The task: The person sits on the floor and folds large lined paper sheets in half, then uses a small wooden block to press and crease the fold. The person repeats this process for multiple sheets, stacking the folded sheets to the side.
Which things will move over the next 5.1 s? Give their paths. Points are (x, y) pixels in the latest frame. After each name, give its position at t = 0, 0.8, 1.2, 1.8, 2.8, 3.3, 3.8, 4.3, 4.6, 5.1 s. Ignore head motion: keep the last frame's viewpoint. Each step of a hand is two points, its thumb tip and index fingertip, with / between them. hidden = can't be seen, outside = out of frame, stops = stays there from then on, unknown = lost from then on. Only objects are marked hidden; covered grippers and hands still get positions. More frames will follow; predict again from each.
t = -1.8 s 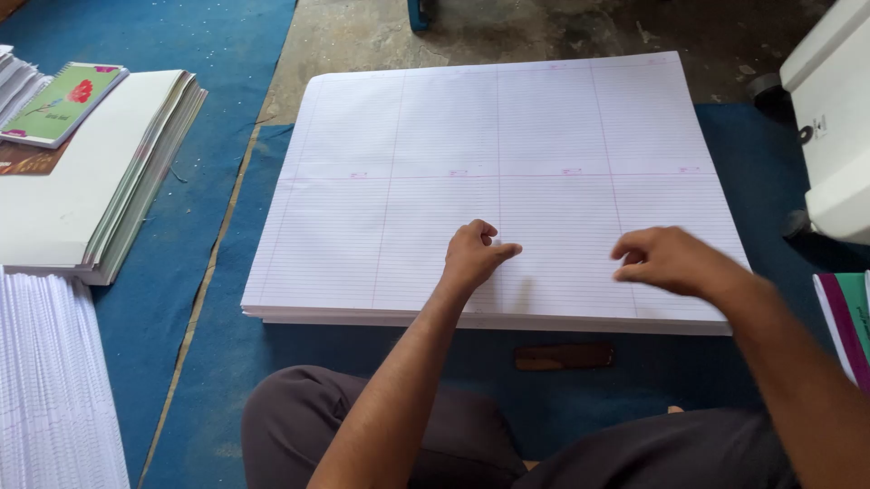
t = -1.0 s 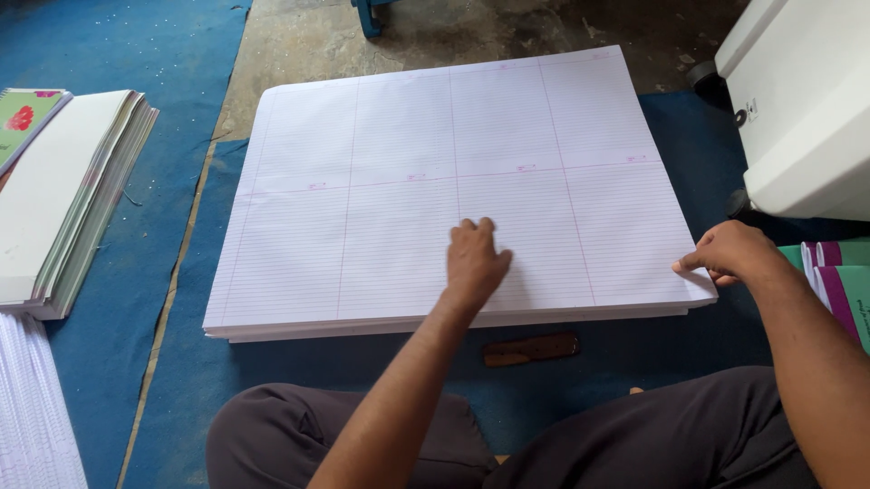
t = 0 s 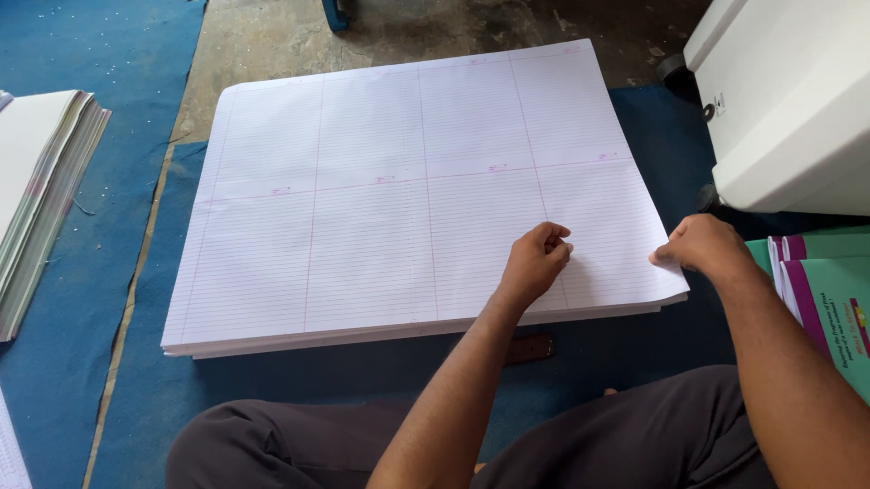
left hand: (568, 246)/(566, 238) (572, 248)/(565, 237) (593, 240)/(565, 235) (600, 204)/(596, 217) (546, 155)/(557, 169) (534, 145)/(546, 157) (535, 137)/(544, 148) (578, 138)/(552, 148) (582, 140)/(561, 147) (581, 146)/(563, 148)
right hand: (655, 260)/(673, 254) (657, 240)/(662, 245) (672, 271)/(679, 283) (643, 255)/(670, 274) (627, 297)/(647, 301) (632, 297)/(663, 303) stops

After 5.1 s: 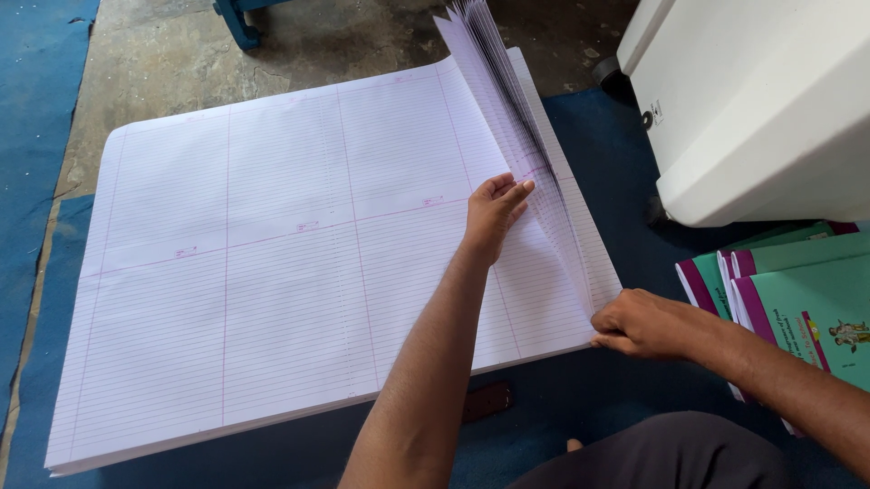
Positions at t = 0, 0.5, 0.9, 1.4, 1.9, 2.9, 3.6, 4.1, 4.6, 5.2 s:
left hand: (529, 181)/(512, 178) (533, 201)/(486, 161) (529, 185)/(528, 179) (531, 198)/(531, 182) (539, 185)/(534, 183) (535, 188)/(537, 197) (528, 198)/(506, 164) (536, 183)/(536, 191) (527, 188)/(533, 196) (519, 189)/(520, 200)
right hand: (595, 347)/(626, 351) (595, 347)/(625, 351) (595, 347)/(625, 351) (595, 346)/(627, 350) (595, 346)/(624, 350) (595, 347)/(624, 351) (593, 346)/(620, 350) (594, 347)/(621, 351) (590, 347)/(625, 349) (579, 322)/(626, 313)

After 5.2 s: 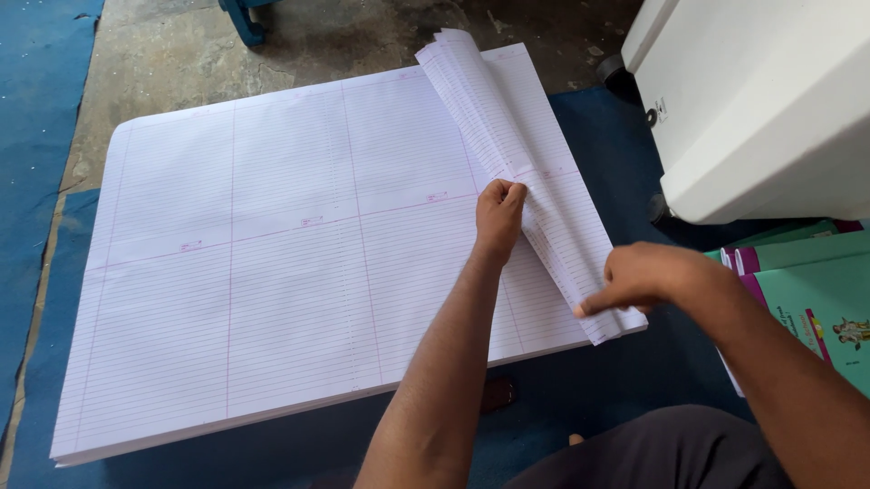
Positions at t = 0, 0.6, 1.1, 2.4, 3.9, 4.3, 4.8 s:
bunch of large lined paper sheets: (359, 219) (361, 218) (360, 219) (375, 226) (372, 226) (377, 225) (406, 223)
left hand: (523, 186)/(523, 197) (527, 177)/(527, 185) (489, 165)/(494, 171) (426, 352)/(443, 345) (57, 397)/(64, 402) (80, 399)/(82, 393) (113, 401)/(113, 393)
right hand: (583, 317)/(630, 309) (548, 201)/(569, 196) (597, 232)/(605, 219) (626, 223)/(626, 217) (626, 229)/(632, 235) (636, 222)/(647, 223) (667, 218)/(677, 224)

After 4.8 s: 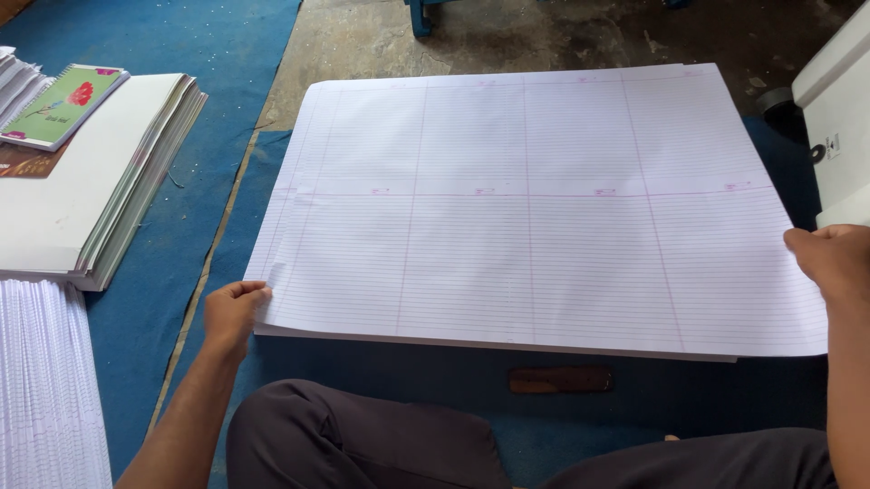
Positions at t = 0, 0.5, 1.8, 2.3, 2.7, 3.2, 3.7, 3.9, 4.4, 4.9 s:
bunch of large lined paper sheets: (527, 198) (544, 200) (517, 200) (514, 202) (482, 202) (448, 201) (426, 202) (418, 200) (403, 197) (402, 195)
left hand: (266, 293)/(265, 289) (283, 300)/(280, 296) (627, 193)/(613, 212) (584, 200)/(576, 208) (495, 207)/(489, 214) (424, 211)/(417, 211) (366, 210)/(360, 215) (350, 210)/(344, 215) (317, 210)/(312, 215) (307, 208)/(303, 212)
right hand: (793, 245)/(804, 253) (810, 234)/(821, 241) (613, 229)/(634, 246) (588, 236)/(608, 252) (597, 241)/(614, 214) (549, 255)/(578, 212) (515, 250)/(541, 208) (504, 248)/(530, 206) (484, 244)/(508, 201) (476, 243)/(500, 202)

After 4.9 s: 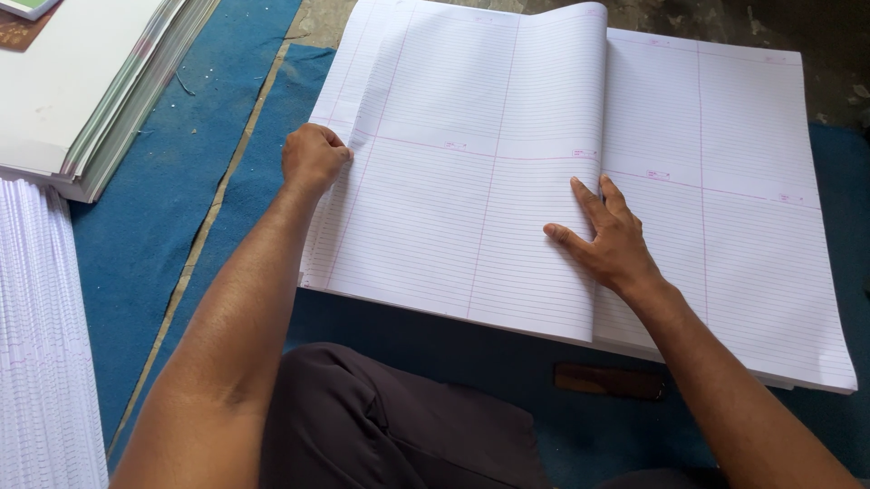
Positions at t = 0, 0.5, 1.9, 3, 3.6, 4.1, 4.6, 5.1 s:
bunch of large lined paper sheets: (466, 159) (473, 160) (480, 164) (478, 166) (483, 164) stops
small dark wooden block: (608, 382) (608, 382) (608, 382) (604, 399) (572, 298) (593, 309) (591, 205) (594, 128)
left hand: (351, 154)/(344, 157) (351, 161)/(329, 138) (422, 180)/(439, 157) (474, 231)/(451, 161) unknown
right hand: (546, 230)/(576, 186) (577, 191)/(598, 162) (624, 271)/(625, 267) (611, 410)/(619, 400) (596, 312)/(561, 267) (619, 322)/(587, 285) (611, 221)/(591, 188) (606, 143)/(599, 112)

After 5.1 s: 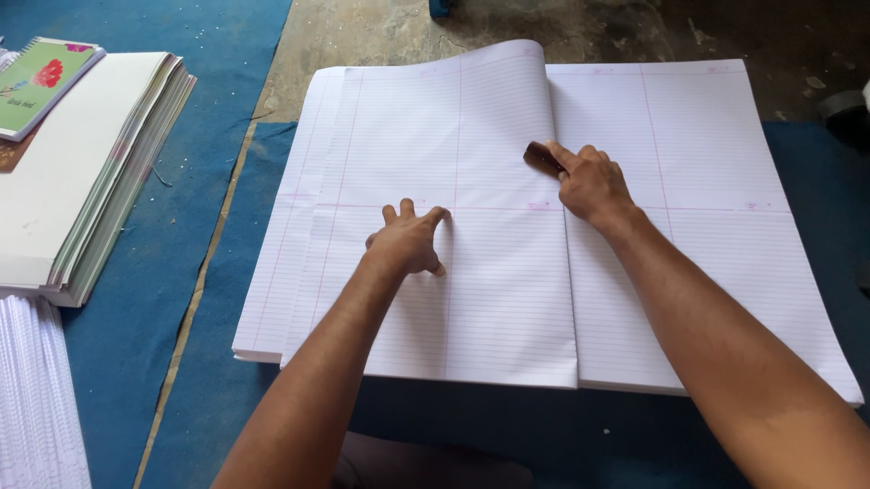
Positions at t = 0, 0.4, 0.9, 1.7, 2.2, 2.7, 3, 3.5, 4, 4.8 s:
small dark wooden block: (548, 162) (548, 128) (549, 91) (550, 79) (555, 135) (561, 179) (565, 210) (560, 253) (566, 319) (577, 365)
left hand: (442, 276)/(448, 215) (442, 278)/(449, 212) (441, 277)/(448, 211) (440, 276)/(448, 212) (443, 278)/(449, 213) (443, 281)/(446, 218) (445, 282)/(445, 221) (442, 277)/(441, 226) (438, 273)/(437, 229) (441, 277)/(438, 233)
right hand: (562, 174)/(551, 145) (563, 141)/(554, 112) (561, 108)/(559, 74) (558, 95)/(563, 61) (568, 146)/(562, 118) (574, 190)/(567, 160) (577, 222)/(566, 189) (579, 270)/(559, 234) (585, 331)/(552, 299) (600, 375)/(557, 347)

